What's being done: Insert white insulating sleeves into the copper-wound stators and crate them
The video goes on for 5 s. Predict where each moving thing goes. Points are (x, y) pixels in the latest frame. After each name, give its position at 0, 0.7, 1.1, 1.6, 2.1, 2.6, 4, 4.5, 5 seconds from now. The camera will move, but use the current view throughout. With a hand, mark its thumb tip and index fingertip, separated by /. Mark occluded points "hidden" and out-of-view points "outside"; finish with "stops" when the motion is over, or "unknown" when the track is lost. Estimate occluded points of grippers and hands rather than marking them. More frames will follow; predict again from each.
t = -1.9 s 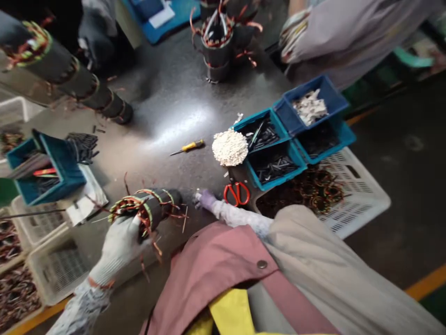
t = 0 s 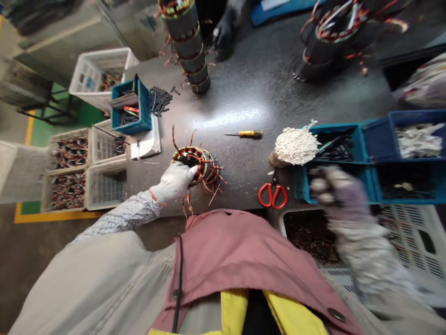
copper-wound stator: (188, 165) (197, 163) stops
left hand: (194, 185)/(197, 171) (200, 183)/(205, 169) (200, 183)/(205, 172) (200, 181)/(207, 171) (205, 181)/(213, 161) (203, 179)/(217, 165) (205, 180)/(216, 162) stops

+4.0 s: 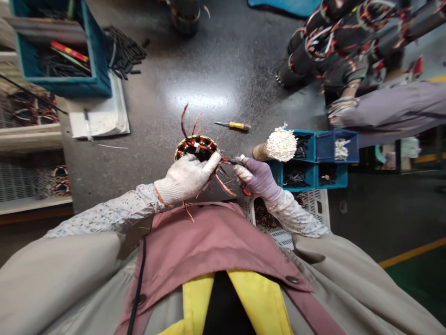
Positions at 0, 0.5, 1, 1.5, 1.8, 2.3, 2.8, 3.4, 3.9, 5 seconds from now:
left hand: (206, 175)/(219, 156) (206, 173)/(218, 156) (207, 176)/(215, 154) (204, 177)/(210, 151) stops
right hand: (233, 163)/(232, 168) (215, 154)/(224, 169) (221, 157)/(234, 172) (240, 167)/(233, 168) (227, 164)/(225, 163) (225, 166)/(224, 165) (227, 165)/(225, 165) (221, 163)/(227, 172) (221, 167)/(219, 167) (226, 161)/(236, 168)

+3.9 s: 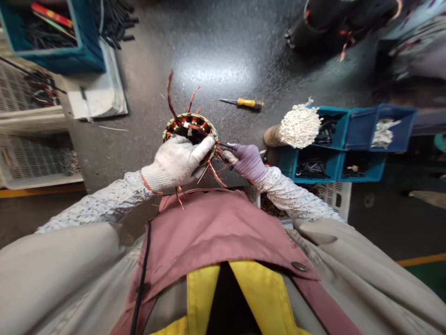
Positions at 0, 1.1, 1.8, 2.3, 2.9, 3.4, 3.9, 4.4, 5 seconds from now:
left hand: (204, 165)/(211, 138) (202, 163)/(209, 135) (195, 161)/(200, 127) (188, 164)/(203, 127) (195, 161)/(204, 131) (194, 163)/(203, 133) (197, 163)/(205, 133) (203, 163)/(209, 134) (203, 162)/(212, 134)
right hand: (222, 153)/(220, 153) (226, 146)/(238, 155) (375, 166)/(372, 160) (301, 164)/(302, 166) (313, 161)/(313, 160) (304, 161)/(302, 157) (237, 152)/(237, 154) (230, 149)/(229, 147) (225, 147)/(228, 150)

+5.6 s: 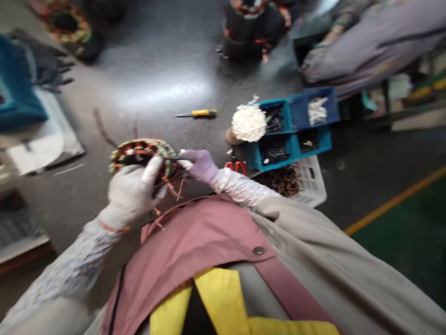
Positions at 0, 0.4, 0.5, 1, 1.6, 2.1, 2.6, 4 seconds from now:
left hand: (166, 182)/(165, 155) (156, 186)/(159, 149) (156, 187)/(159, 148) (166, 178)/(152, 148) (174, 176)/(165, 147) (172, 177)/(162, 145) (170, 178)/(162, 146) (162, 176)/(141, 150)
right hand: (180, 162)/(177, 165) (267, 157)/(262, 152) (265, 161)/(261, 157) (242, 158)/(240, 163) (192, 167)/(192, 170) (190, 164)/(189, 167) (191, 167)/(192, 169) (215, 168)/(211, 164)

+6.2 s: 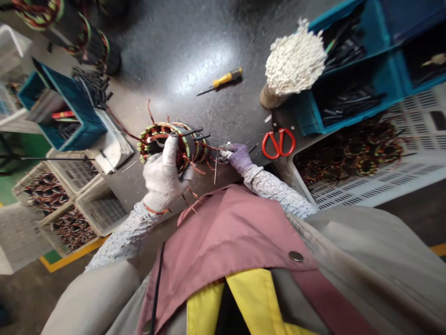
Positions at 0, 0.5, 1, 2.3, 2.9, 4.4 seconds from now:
copper-wound stator: (163, 149) (160, 150) (158, 158) (166, 146) (161, 154) (168, 156)
left hand: (190, 166)/(171, 134) (182, 170)/(157, 135) (179, 172)/(144, 145) (171, 155)/(151, 121) (163, 153)/(164, 153) (195, 171)/(193, 161)
right hand: (217, 152)/(217, 152) (211, 155)/(208, 150) (210, 145)/(208, 152) (168, 144)/(163, 139) (193, 155)/(175, 152) (105, 137)/(118, 143)

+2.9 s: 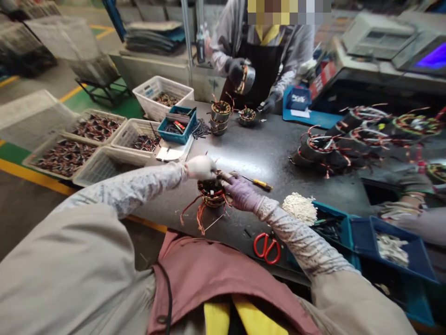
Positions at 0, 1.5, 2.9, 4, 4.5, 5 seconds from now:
copper-wound stator: (213, 179) (213, 185) (198, 164) stops
copper-wound stator: (213, 195) hidden (215, 186) (215, 185) (214, 188) (196, 158)
left hand: (213, 179)/(211, 179) (216, 204)/(218, 198) (222, 174)/(220, 177) unknown
right hand: (224, 195)/(216, 185) (206, 152)/(202, 157) (215, 199)/(214, 187) (217, 195)/(214, 190) (220, 164)/(216, 167) (236, 187)/(236, 186)

